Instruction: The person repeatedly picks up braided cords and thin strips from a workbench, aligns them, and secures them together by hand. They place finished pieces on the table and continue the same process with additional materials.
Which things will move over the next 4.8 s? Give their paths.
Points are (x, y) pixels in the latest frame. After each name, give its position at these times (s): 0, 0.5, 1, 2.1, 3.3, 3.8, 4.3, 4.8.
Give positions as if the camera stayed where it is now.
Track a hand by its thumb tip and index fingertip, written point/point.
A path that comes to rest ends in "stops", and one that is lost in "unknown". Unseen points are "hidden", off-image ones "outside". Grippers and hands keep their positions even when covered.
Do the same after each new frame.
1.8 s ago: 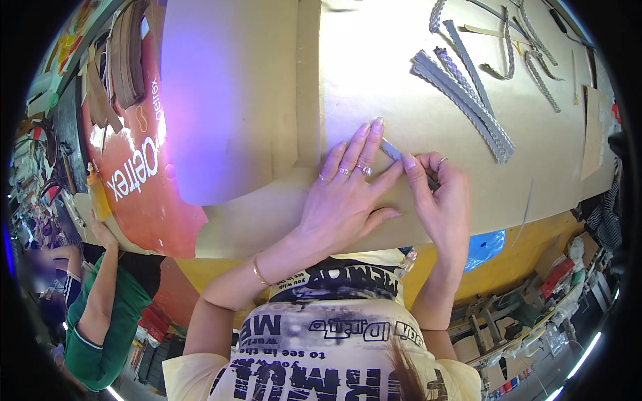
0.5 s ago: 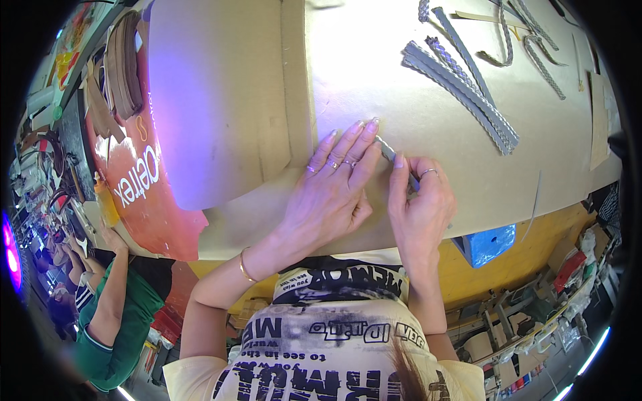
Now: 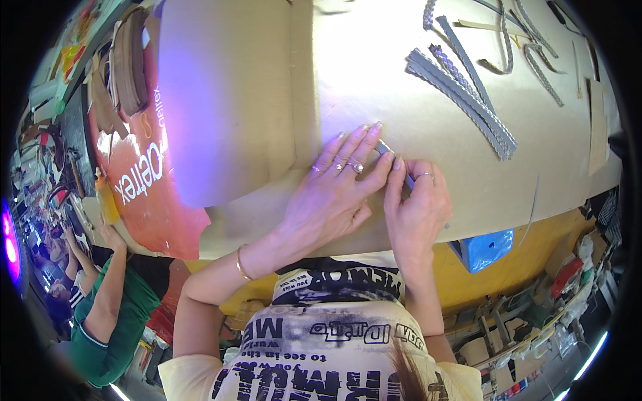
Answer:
silver braided cord with gray backing strip: (388, 154) (399, 155) (409, 156) (406, 165) (407, 165) (393, 168) stops
left hand: (361, 197)/(385, 155) (409, 182)/(407, 142) (382, 190)/(384, 150) (370, 201)/(391, 163) (367, 198)/(401, 163) (374, 211)/(386, 168) (374, 207)/(389, 167) (383, 201)/(405, 168)
right hand: (398, 163)/(404, 173) (410, 150)/(425, 152) (417, 170)/(424, 174) (414, 170)/(421, 176) (417, 169)/(423, 175) (411, 172)/(419, 175) (426, 175)/(429, 176) (429, 175)/(436, 180)

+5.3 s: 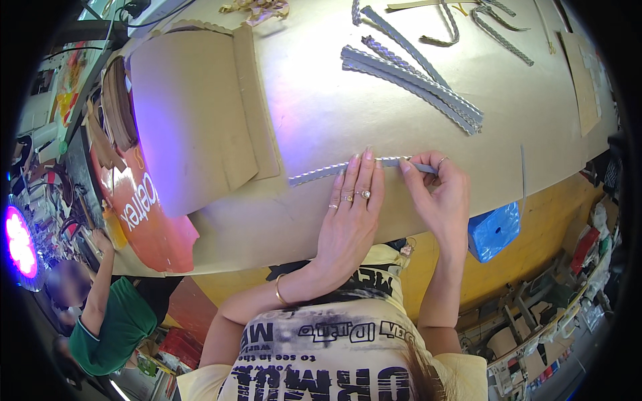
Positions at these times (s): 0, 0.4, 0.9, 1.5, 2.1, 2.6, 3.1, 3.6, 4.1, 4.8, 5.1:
silver braided cord with gray backing strip: (361, 163) (359, 165) (361, 164) (360, 166) (364, 164) (339, 104) (338, 98) (332, 100) (337, 105) (332, 107) (331, 108)
left hand: (363, 205)/(375, 161) (367, 202)/(385, 163) (373, 202)/(389, 160) (371, 204)/(390, 166) (369, 205)/(394, 172) (338, 164)/(353, 137) (356, 170)/(367, 142) (367, 181)/(381, 136) (368, 187)/(378, 139) (366, 192)/(345, 115) (363, 182)/(342, 114)
right hand: (404, 164)/(411, 166) (403, 163)/(411, 165) (422, 166)/(428, 167) (419, 165)/(424, 167) (422, 164)/(430, 166) (394, 146)/(400, 161) (393, 136)/(399, 152) (377, 115)/(384, 133) (402, 135)/(409, 147) (395, 148)/(403, 160) (393, 150)/(402, 161)

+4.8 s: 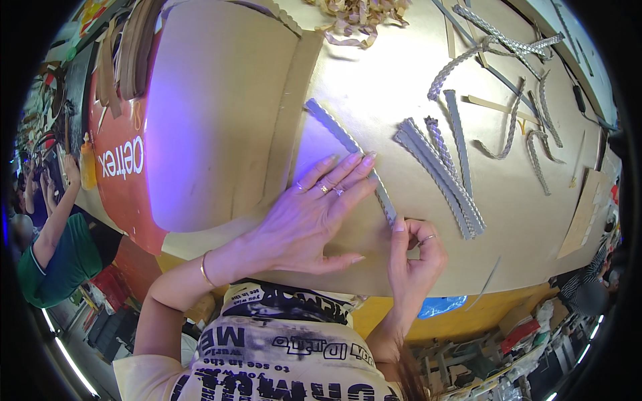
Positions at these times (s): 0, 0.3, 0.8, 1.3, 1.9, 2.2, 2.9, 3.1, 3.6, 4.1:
left hand: (355, 250)/(371, 175) (356, 240)/(367, 171) (356, 238)/(368, 176) (355, 239)/(378, 193) (355, 238)/(382, 205) (354, 240)/(382, 208) (349, 237)/(385, 211) (349, 239)/(387, 213) (351, 240)/(384, 213) (355, 238)/(391, 211)
right hand: (397, 220)/(399, 233) (395, 221)/(397, 234) (394, 220)/(396, 233) (392, 219)/(396, 232) (391, 218)/(395, 231) (391, 226)/(394, 239) (390, 227)/(393, 237) (393, 233)/(395, 238) (396, 233)/(397, 237) (387, 233)/(403, 220)

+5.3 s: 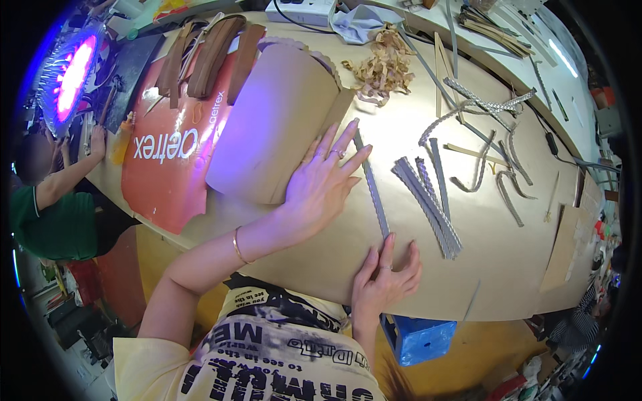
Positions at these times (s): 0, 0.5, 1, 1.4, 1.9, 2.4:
silver braided cord with gray backing strip: (370, 180) (363, 179) (363, 182) (376, 176) (422, 185) (436, 189)
left hand: (352, 179)/(369, 148) (327, 161)/(361, 128) (328, 161)/(337, 116) (360, 169)/(361, 141) (352, 207)/(364, 174) (352, 247)/(371, 228)
right hand: (375, 252)/(390, 234) (367, 249)/(384, 231) (370, 250)/(385, 235) (379, 221)/(397, 214) (421, 206)/(429, 210) (511, 190)/(518, 189)

